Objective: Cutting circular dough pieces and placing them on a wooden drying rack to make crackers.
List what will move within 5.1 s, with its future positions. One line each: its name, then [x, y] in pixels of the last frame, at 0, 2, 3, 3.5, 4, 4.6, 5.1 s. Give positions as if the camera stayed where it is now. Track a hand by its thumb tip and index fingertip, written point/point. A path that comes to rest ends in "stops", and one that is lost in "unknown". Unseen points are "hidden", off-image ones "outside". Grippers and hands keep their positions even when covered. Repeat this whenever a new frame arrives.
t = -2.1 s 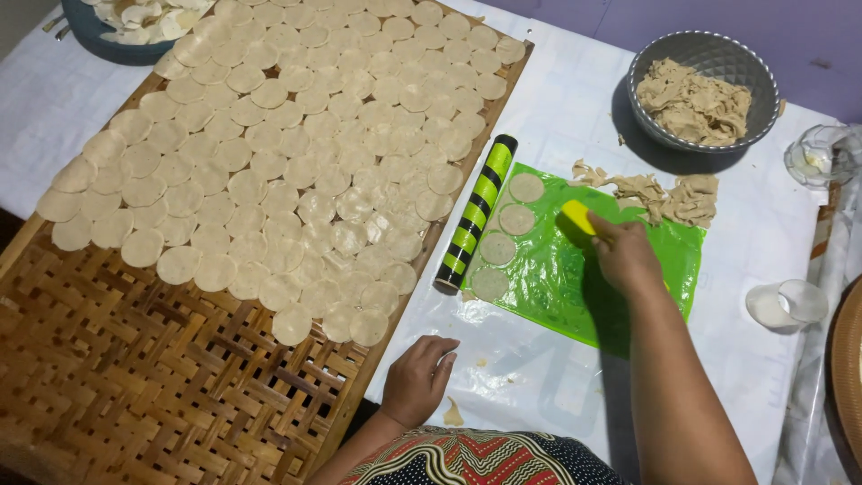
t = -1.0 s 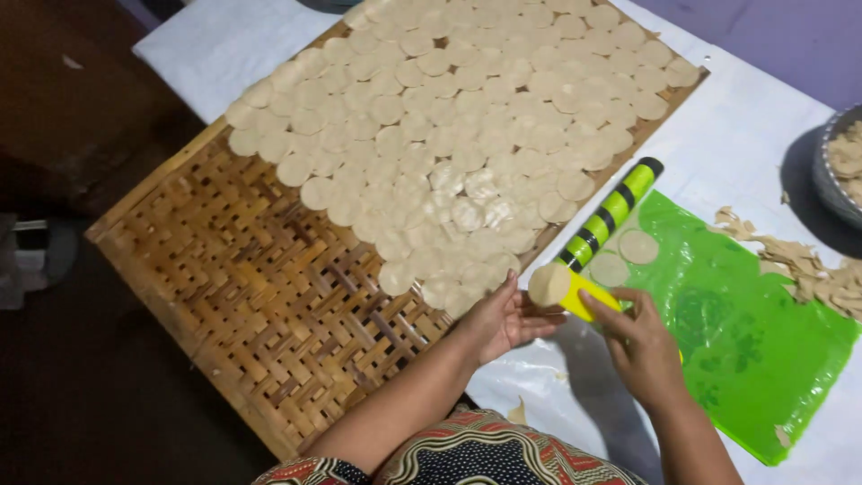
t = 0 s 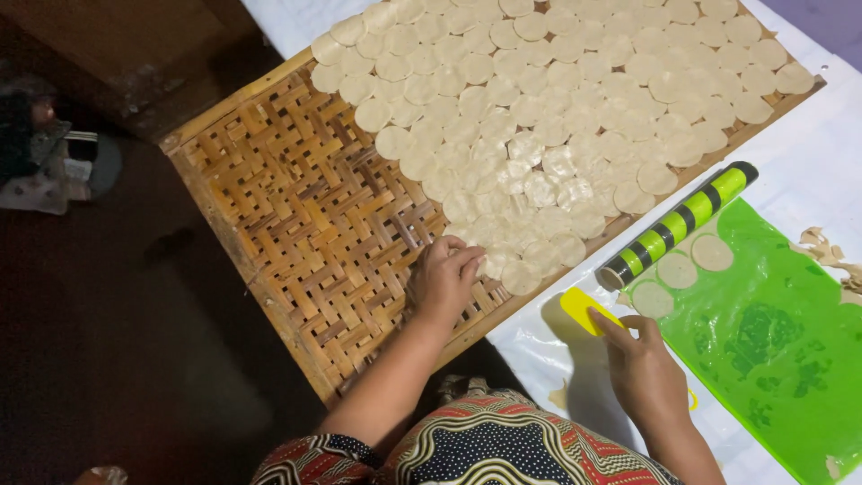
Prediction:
yellow plastic spatula: [602, 323] [623, 297] [714, 304] [817, 351] [720, 318] [651, 340] [609, 347]
green and black striped rolling pin: [677, 225] [677, 225] [727, 248] [845, 342] stops
woven bamboo drying rack: [447, 164] [441, 114] [440, 158] stops
round dough piece: [711, 252] [711, 252] [711, 252] [711, 252] [711, 252] [603, 303] [465, 254]
left hand: [476, 264]/[482, 258] [294, 6]/[299, 52] [594, 344]/[602, 301] [605, 358]/[613, 321] [611, 359]/[615, 323] [578, 285]/[598, 303] [466, 262]/[471, 254]
right hand: [610, 347]/[594, 322] [586, 309]/[585, 283] [678, 326]/[749, 302] [778, 360]/[818, 334] [718, 329]/[713, 306] [655, 369]/[642, 325] [612, 371]/[600, 339]

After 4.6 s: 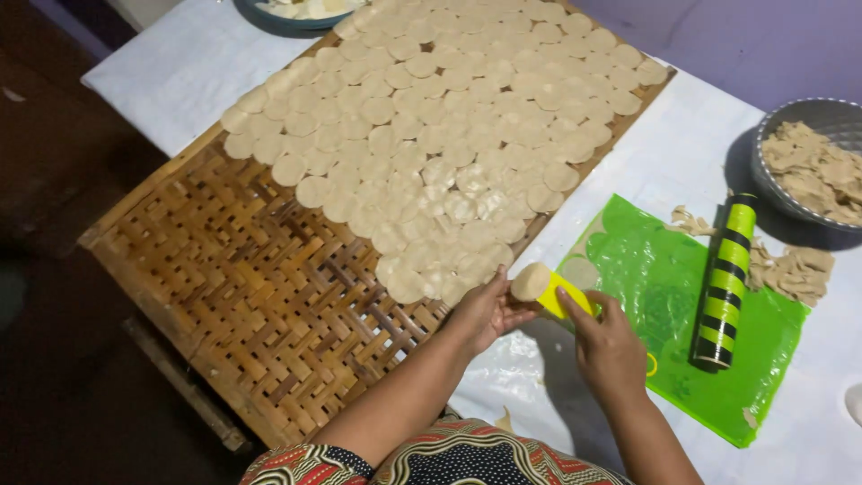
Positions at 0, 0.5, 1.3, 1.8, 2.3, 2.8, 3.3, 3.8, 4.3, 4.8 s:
yellow plastic spatula: [572, 302] [542, 318] [620, 306] [607, 295] [555, 303] [532, 317] [543, 312] [613, 333] [591, 319] [561, 320]
round dough piece: [529, 282] [399, 265] [354, 247] stops
round dough piece: [579, 273] [579, 273] [579, 273] [579, 273] [514, 283] [408, 255] [330, 226] stops
round dough piece: [559, 293] [559, 293] [559, 293] [559, 293] [559, 293] [559, 293] [559, 293] [559, 293] [559, 293] [518, 305]
left hand: [504, 271]/[526, 284] [401, 270]/[404, 263] [336, 240]/[329, 225] [395, 247]/[392, 226] [482, 275]/[506, 290] [403, 259]/[405, 254] [317, 228]/[318, 221] [334, 222]/[326, 206] [452, 265]/[455, 245] [497, 286]/[513, 295]
right hand: [582, 327]/[561, 290] [549, 339]/[533, 314] [624, 330]/[607, 304] [609, 315]/[590, 292] [566, 330]/[544, 301] [541, 341]/[524, 318] [554, 335]/[538, 313] [619, 357]/[603, 330] [598, 344]/[580, 320] [575, 348]/[551, 319]

